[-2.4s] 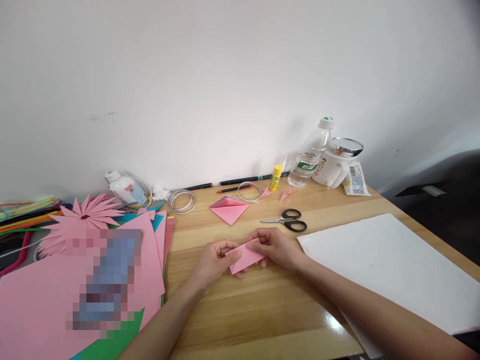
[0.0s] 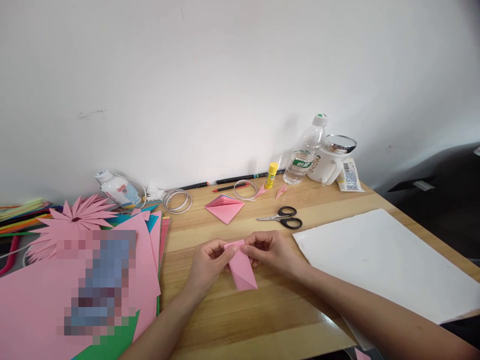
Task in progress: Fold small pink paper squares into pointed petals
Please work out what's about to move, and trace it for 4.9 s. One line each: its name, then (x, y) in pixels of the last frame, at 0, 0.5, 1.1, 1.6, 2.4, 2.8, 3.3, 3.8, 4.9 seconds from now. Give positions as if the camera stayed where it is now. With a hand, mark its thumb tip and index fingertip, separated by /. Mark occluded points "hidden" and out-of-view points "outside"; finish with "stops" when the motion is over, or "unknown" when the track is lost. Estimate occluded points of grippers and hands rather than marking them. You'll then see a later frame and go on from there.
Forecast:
small folded pink paper: (241, 267) (242, 267) (243, 266) (242, 266) (242, 267) (245, 270) (245, 266) (242, 259) (241, 257)
left hand: (239, 248)/(235, 256) (239, 248)/(234, 259) (239, 246)/(241, 254) (238, 246)/(240, 256) (238, 247)/(238, 260) (238, 248)/(238, 263) (237, 244)/(238, 263) (250, 260)/(253, 271) (250, 259)/(251, 270)
right hand: (243, 250)/(245, 256) (242, 250)/(246, 256) (242, 250)/(251, 252) (242, 250)/(249, 253) (243, 250)/(249, 252) (244, 253)/(251, 253) (244, 249)/(253, 250) stops

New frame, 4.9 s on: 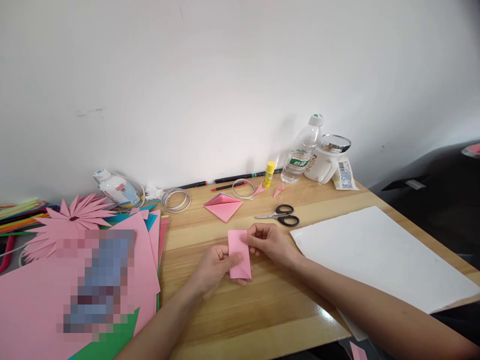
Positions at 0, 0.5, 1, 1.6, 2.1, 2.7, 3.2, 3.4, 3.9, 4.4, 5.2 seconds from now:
small folded pink paper: (239, 254) (234, 246) (244, 272) (243, 260) (250, 248) (248, 250) (251, 250) (251, 250) (251, 250) (251, 250) hidden
plastic pack of colored paper: (163, 233) (163, 233) (163, 233) (163, 233) (163, 233) (163, 233) (163, 233) (163, 233) (163, 233) (157, 276) (265, 258)
left hand: (248, 255)/(250, 266) (235, 240)/(240, 252) (251, 263)/(251, 282) (245, 254)/(245, 271) (234, 256)/(236, 271) (184, 249)/(189, 242) outside/(144, 339) outside/(144, 349) outside outside/(131, 338) outside/(145, 327)
right hand: (242, 240)/(250, 244) (242, 237)/(249, 239) (244, 259)/(243, 261) (254, 237)/(253, 239) (253, 237)/(257, 240) (251, 237)/(244, 227) (181, 324)/(172, 311) (168, 331)/(162, 320) (162, 341)/(153, 332) (131, 357)/outside (430, 348)/(389, 325)

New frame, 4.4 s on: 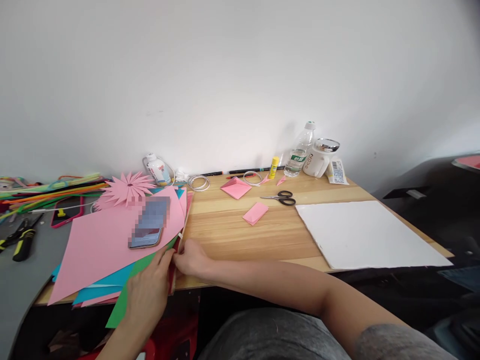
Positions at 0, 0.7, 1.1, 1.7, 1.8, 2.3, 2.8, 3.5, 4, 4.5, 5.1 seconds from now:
small folded pink paper: (256, 212) hidden hidden (255, 199) (243, 197) (216, 200) stops
plastic pack of colored paper: (181, 235) (265, 215) (304, 240) (316, 254) (311, 253) (286, 240) (287, 238) (288, 236) (287, 235) stops
left hand: (160, 268)/(173, 252) (181, 261)/(183, 244) (237, 223)/(232, 199) (255, 225)/(269, 216) (243, 222)/(256, 213) (235, 203)/(239, 196) (235, 205)/(237, 212) (250, 221)/(251, 230) (240, 219)/(250, 203) (253, 244)/(256, 255) (247, 234)/(240, 226)
right hand: (174, 260)/(178, 261) (318, 183)/(308, 182) (363, 158)/(343, 165) (323, 183)/(316, 186) (314, 183)/(308, 185) (282, 183)/(278, 185) (266, 208)/(258, 205) (263, 212)/(256, 204) (263, 210)/(256, 202) (262, 210)/(255, 202) (266, 205)/(262, 208)

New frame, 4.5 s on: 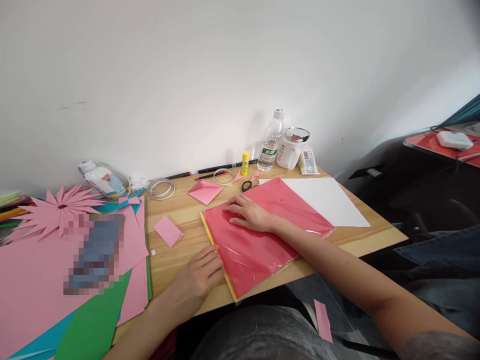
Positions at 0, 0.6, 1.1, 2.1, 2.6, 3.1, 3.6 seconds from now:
plastic pack of colored paper: (263, 235) (263, 234) (263, 226) (156, 208) (249, 200) (218, 229) (224, 222)
left hand: (218, 273)/(224, 281) (213, 257)/(205, 247) (212, 221)/(209, 204) (129, 98)/(160, 70) (161, 132)/(209, 126) (220, 193)/(223, 197) (228, 206)/(242, 199)
right hand: (232, 220)/(224, 211) (236, 214)/(232, 216) (248, 198)/(242, 193) (212, 164)/(207, 152) unknown

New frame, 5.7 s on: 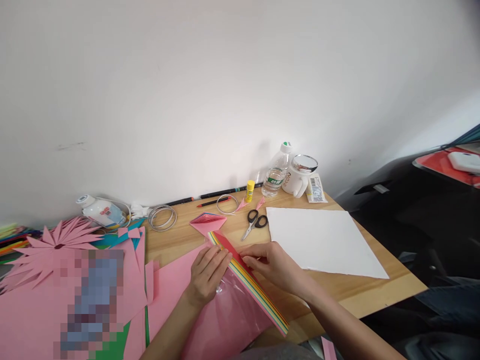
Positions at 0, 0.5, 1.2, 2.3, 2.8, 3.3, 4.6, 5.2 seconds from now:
plastic pack of colored paper: (217, 305) (217, 305) (217, 304) (264, 270) (235, 293) (215, 308) (217, 278) (216, 278)
red paper sheet: hidden hidden (251, 269) hidden hidden (309, 213) (309, 242) (309, 242)
left hand: (224, 267)/(233, 256) (222, 266)/(234, 254) (224, 265)/(234, 257) (192, 191)/(203, 211) unknown

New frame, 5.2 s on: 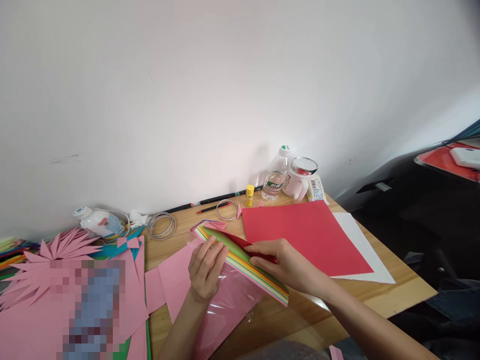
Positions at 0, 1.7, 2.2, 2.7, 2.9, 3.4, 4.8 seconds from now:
plastic pack of colored paper: (217, 292) (231, 268) (222, 301) (215, 329) (215, 316) (220, 307) (219, 293)
light green paper sheet: (234, 249) (202, 189) (293, 200) (335, 205) (327, 233) (304, 239) (310, 243)
left hand: (221, 257)/(229, 251) (163, 216)/(182, 216) unknown
right hand: (252, 261)/(242, 260) (210, 189)/(222, 197) unknown

